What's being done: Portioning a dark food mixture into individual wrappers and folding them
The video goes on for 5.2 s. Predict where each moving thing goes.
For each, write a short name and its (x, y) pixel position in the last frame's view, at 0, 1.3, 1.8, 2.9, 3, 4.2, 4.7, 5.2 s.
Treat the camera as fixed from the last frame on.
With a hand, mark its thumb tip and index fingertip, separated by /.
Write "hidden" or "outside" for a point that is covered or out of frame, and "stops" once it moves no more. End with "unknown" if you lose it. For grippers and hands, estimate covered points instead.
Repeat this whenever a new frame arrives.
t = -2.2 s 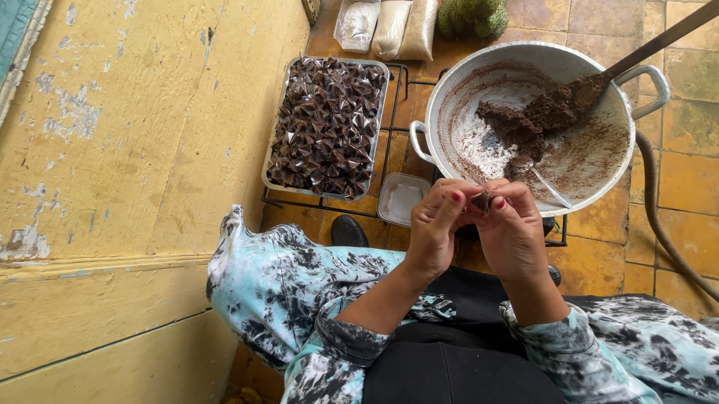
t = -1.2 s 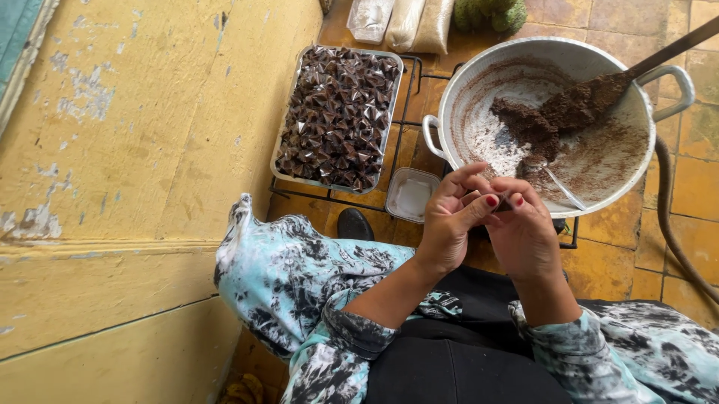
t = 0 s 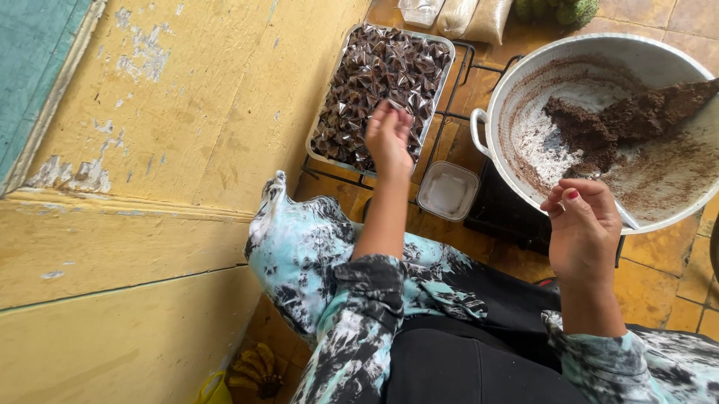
metal spoon: (617, 206) (627, 158) (604, 137) (599, 150) (595, 151) (584, 156) (558, 166) (557, 167)
clear plastic wrapper for dark mixture: hidden hidden hidden hidden hidden (462, 150) (451, 175) (433, 175)
left hand: (397, 117)/(393, 105) (439, 196)/(445, 187) (443, 190)/(444, 189) (453, 192)/(458, 190) (452, 191)/(460, 189) (455, 164)/(466, 143) (446, 184)/(455, 166) (427, 187)/(429, 170)
right hand: (569, 193)/(567, 186) (633, 196)/(637, 177) (612, 172)/(605, 154) (613, 177)/(604, 161) (607, 178)/(600, 163) (591, 188)/(590, 170) (557, 199)/(566, 183) (559, 202)/(567, 185)

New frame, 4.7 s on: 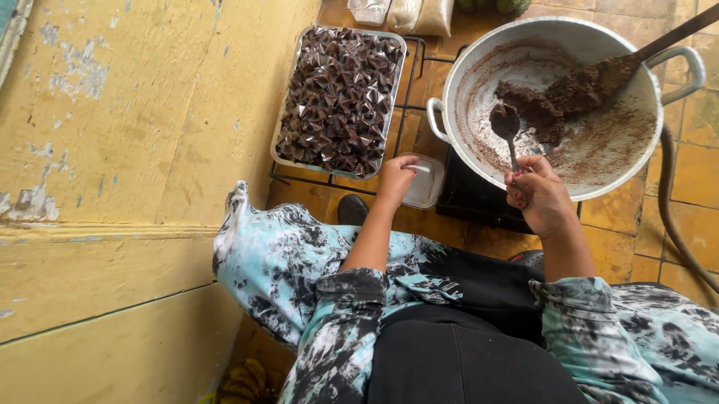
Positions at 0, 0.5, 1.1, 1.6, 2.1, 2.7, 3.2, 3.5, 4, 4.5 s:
metal spoon: (511, 146) (510, 146) (505, 144) (489, 154) (490, 155) (496, 162) (504, 165) (501, 166) (563, 168) (573, 153)
clear plastic wrapper for dark mixture: (417, 167) (400, 169) (407, 165) (440, 146) (455, 140) (455, 143) (451, 146) (453, 146) (464, 154) (468, 169)
left hand: (413, 176)/(419, 158) (395, 182)/(394, 165) (403, 161)/(410, 160) (439, 146)/(441, 129) (462, 152)/(454, 121) (461, 153)/(452, 120) (451, 156)/(443, 122) (452, 158)/(446, 121) (452, 149)/(450, 135) (457, 160)/(459, 154)
right hand: (515, 178)/(521, 161) (517, 180)/(522, 163) (511, 172)/(516, 162) (499, 170)/(498, 167) (498, 172)/(500, 169) (502, 175)/(504, 172) (512, 172)/(516, 169) (508, 174)/(512, 171) (578, 171)/(574, 166) (484, 174)/(485, 163)

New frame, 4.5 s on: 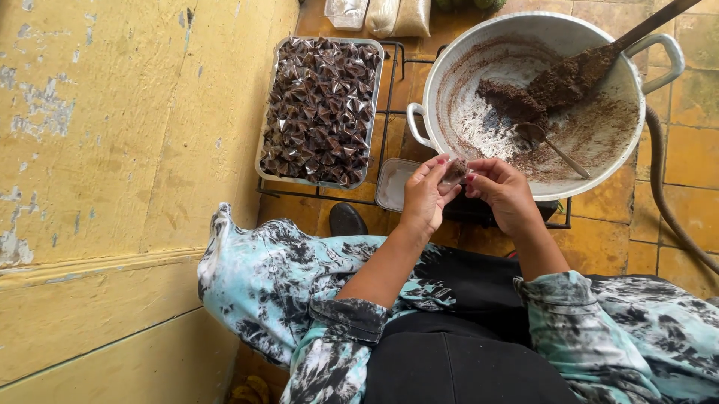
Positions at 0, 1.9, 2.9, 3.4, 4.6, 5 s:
clear plastic wrapper for dark mixture: (455, 171) (474, 172) (492, 186) (495, 182) (490, 177) (484, 173)
left hand: (443, 163)/(445, 156) (469, 172)/(475, 160) (482, 183)/(493, 172) (492, 185)/(493, 171) (475, 171)/(480, 164) (473, 168)/(478, 157)

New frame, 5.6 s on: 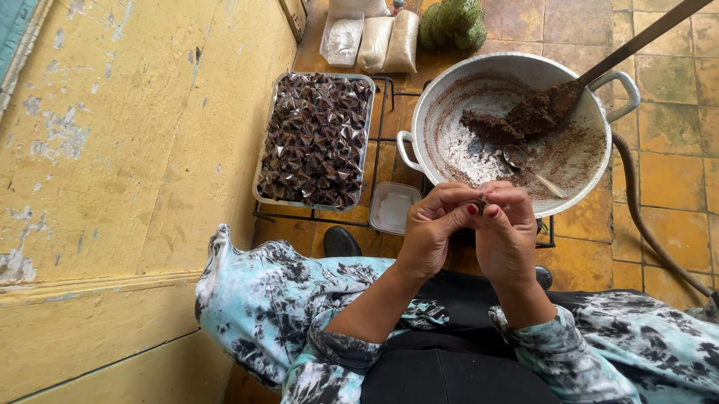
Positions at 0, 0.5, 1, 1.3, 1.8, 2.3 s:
clear plastic wrapper for dark mixture: (480, 204) (483, 209) (479, 206) (483, 207) (483, 205) (442, 179)
left hand: (471, 202)/(472, 191) (478, 206)/(480, 195) (470, 201)/(472, 193) (476, 206)/(474, 195) (476, 207)/(474, 195) (435, 176)/(436, 169)

